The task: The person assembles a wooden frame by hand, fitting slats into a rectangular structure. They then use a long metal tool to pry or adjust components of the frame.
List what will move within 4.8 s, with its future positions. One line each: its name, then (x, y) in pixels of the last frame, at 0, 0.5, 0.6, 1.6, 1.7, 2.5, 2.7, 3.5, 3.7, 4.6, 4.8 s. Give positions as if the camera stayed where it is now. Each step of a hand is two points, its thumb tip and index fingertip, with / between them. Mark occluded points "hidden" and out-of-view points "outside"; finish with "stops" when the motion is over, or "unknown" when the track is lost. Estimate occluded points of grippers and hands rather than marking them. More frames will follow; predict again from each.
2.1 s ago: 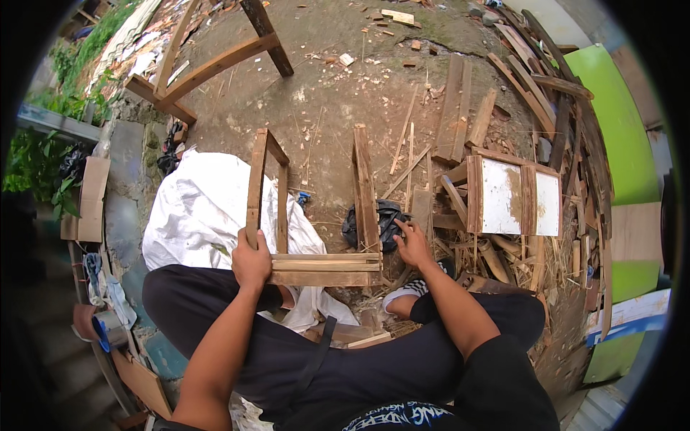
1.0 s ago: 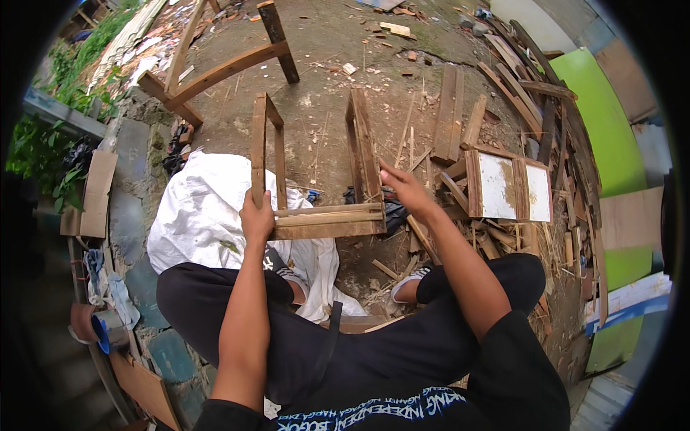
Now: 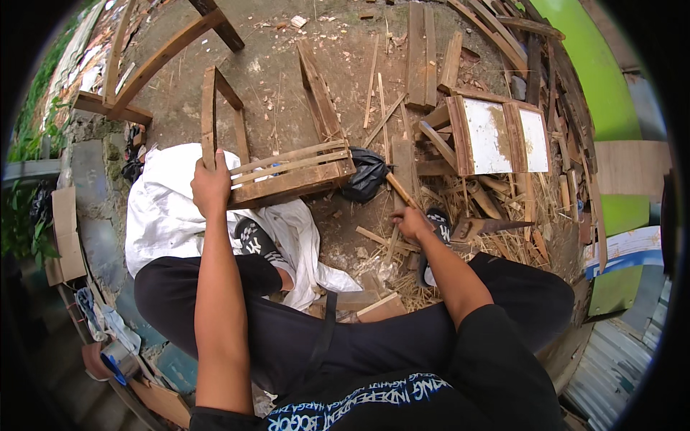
slatted wooden frame: (286, 167) (287, 165) (289, 164) (287, 170) (287, 170) (284, 166) (288, 166) (299, 156) (289, 158) (289, 166) (289, 166)
thin wooden slat: (411, 145) (411, 145) (411, 145) (417, 127) (416, 128) (418, 149) (422, 151) (434, 176) (435, 191) (292, 160) (233, 189)
left hand: (229, 145)/(218, 155) (222, 149)/(211, 159) (223, 149)/(212, 158) (222, 151)/(211, 162) (223, 152)/(212, 162) (221, 154)/(210, 161) (223, 153)/(213, 160) (236, 152)/(224, 156) (226, 152)/(211, 153) (218, 120)/(230, 121) (214, 138)/(221, 133)
right hand: (404, 223)/(398, 218) (393, 245)/(402, 234) (392, 241)/(400, 233) (415, 161)/(419, 160) (417, 172)/(420, 170) (414, 208)/(420, 203) (418, 206)/(423, 203) (435, 206)/(443, 200) (449, 200)/(458, 189) (489, 146)/(492, 129) (422, 145)/(414, 125)

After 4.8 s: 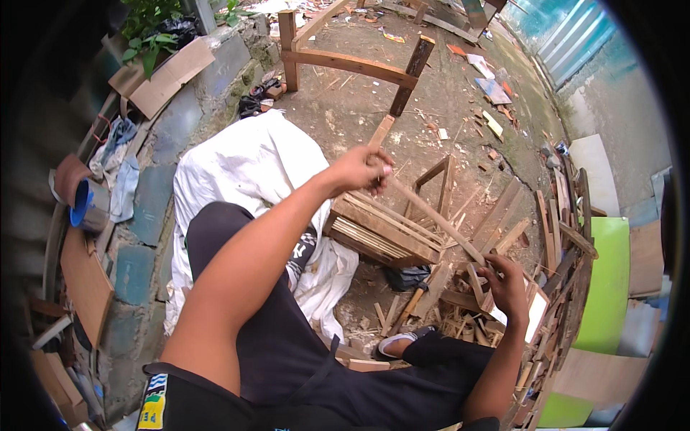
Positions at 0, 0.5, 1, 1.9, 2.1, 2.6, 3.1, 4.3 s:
thin wooden slat: (433, 215) (400, 208) (395, 212) (395, 214) (394, 214) (393, 215) (393, 215) (447, 226)
left hand: (389, 167)/(388, 167) (346, 185)/(348, 185) (348, 188)/(344, 186) (344, 189)/(338, 186) (343, 190)/(338, 187) (343, 187)/(337, 187) (343, 188)/(337, 187) (463, 234)/(457, 228)
right hand: (485, 271)/(488, 257) (453, 237)/(450, 226) (446, 244)/(441, 228) (444, 240)/(444, 239) (443, 240)/(443, 239) (442, 241)/(442, 239) (441, 241)/(442, 240) (471, 238)/(473, 235)

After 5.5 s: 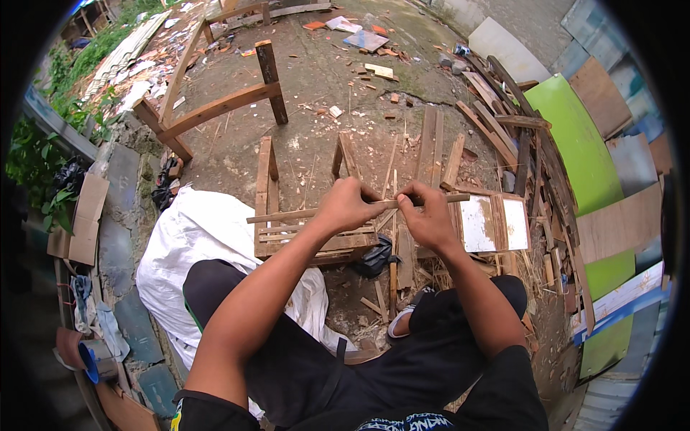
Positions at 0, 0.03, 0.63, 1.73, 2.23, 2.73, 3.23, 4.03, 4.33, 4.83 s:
thin wooden slat: (364, 207) (364, 205) (383, 204) (533, 253) (489, 243) (479, 232) stops
hand saw with wooden handle: hidden hidden hidden (491, 299) (491, 299) (481, 299) (484, 311) (513, 262) stops
left hand: (384, 206)/(375, 203) (384, 206)/(374, 203) (396, 203)/(387, 199) (545, 260)/(536, 249) (499, 250)/(495, 247) (487, 238)/(485, 236) (489, 242)/(488, 230) (492, 238)/(488, 234) stops
right hand: (401, 194)/(401, 196) (401, 193)/(402, 196) (487, 198)/(477, 192) (476, 262)/(469, 263) (438, 308)/(436, 306) (428, 309)/(441, 309) (459, 313)/(460, 316) (486, 315)/(472, 324) stops

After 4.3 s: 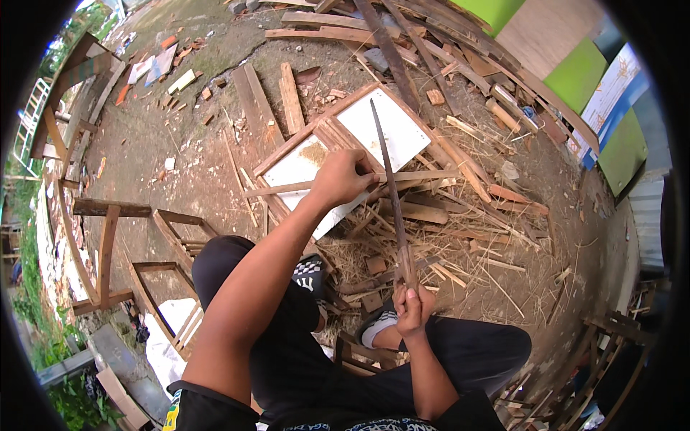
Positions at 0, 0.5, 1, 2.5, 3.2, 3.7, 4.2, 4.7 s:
hand saw with wooden handle: (396, 205) (394, 205) (394, 204) (395, 210) (394, 203) (397, 229) (398, 253) (398, 258)
right hand: (410, 289)/(404, 305) (409, 291)/(404, 307) (409, 288)/(403, 307) (409, 292)/(403, 311) (407, 285)/(401, 305) (409, 312)/(403, 331) (409, 337)/(401, 351) (410, 345)/(401, 361)

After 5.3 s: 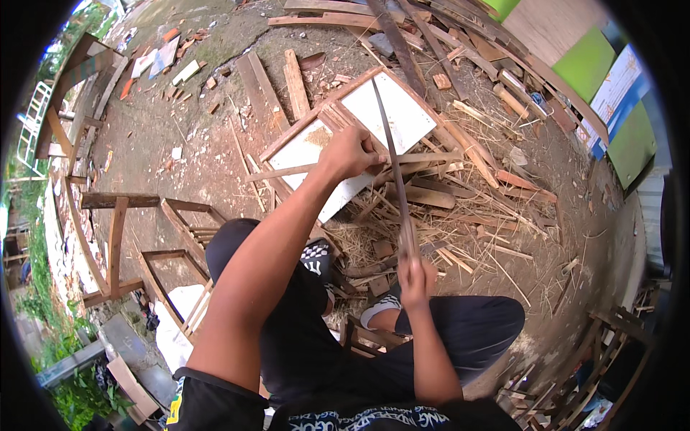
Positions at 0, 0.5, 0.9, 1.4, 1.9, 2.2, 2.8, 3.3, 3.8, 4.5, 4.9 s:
hand saw with wooden handle: (398, 178) (398, 170) (398, 175) (407, 192) (404, 222) (404, 233) (397, 192) (401, 201) (400, 224) (401, 205) (397, 197)
right hand: (411, 261)/(407, 281) (413, 250)/(407, 270) (411, 254)/(412, 268) (399, 278)/(406, 286) (399, 305)/(399, 310) (399, 316)/(400, 318) (391, 270)/(396, 281) (397, 284)/(397, 291) (396, 306)/(397, 310) (397, 283)/(397, 292) (393, 284)/(394, 296)

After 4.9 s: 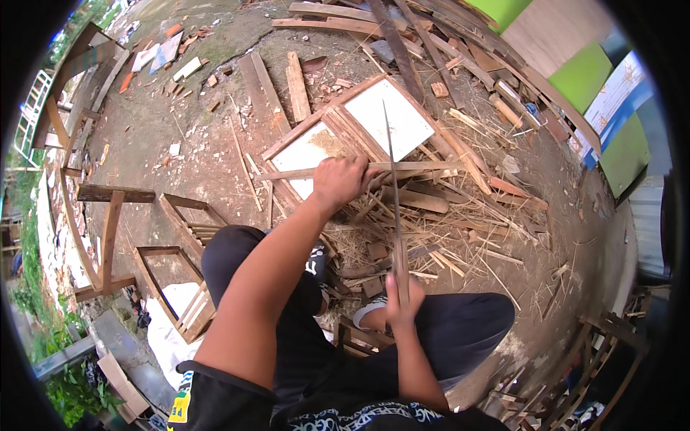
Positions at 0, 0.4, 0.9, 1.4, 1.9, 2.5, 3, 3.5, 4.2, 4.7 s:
hand saw with wooden handle: (396, 200) (399, 242) (399, 245) (399, 245) (398, 223) (395, 178) (399, 188) (397, 226) (403, 242) (397, 248)
right hand: (390, 284)/(390, 296) (391, 322)/(390, 326) (392, 321)/(392, 326) (389, 323)/(388, 321) (390, 304)/(390, 308) (392, 252)/(391, 262) (390, 265)/(391, 276) (392, 311)/(393, 312) (401, 325)/(402, 328) (387, 323)/(388, 325)

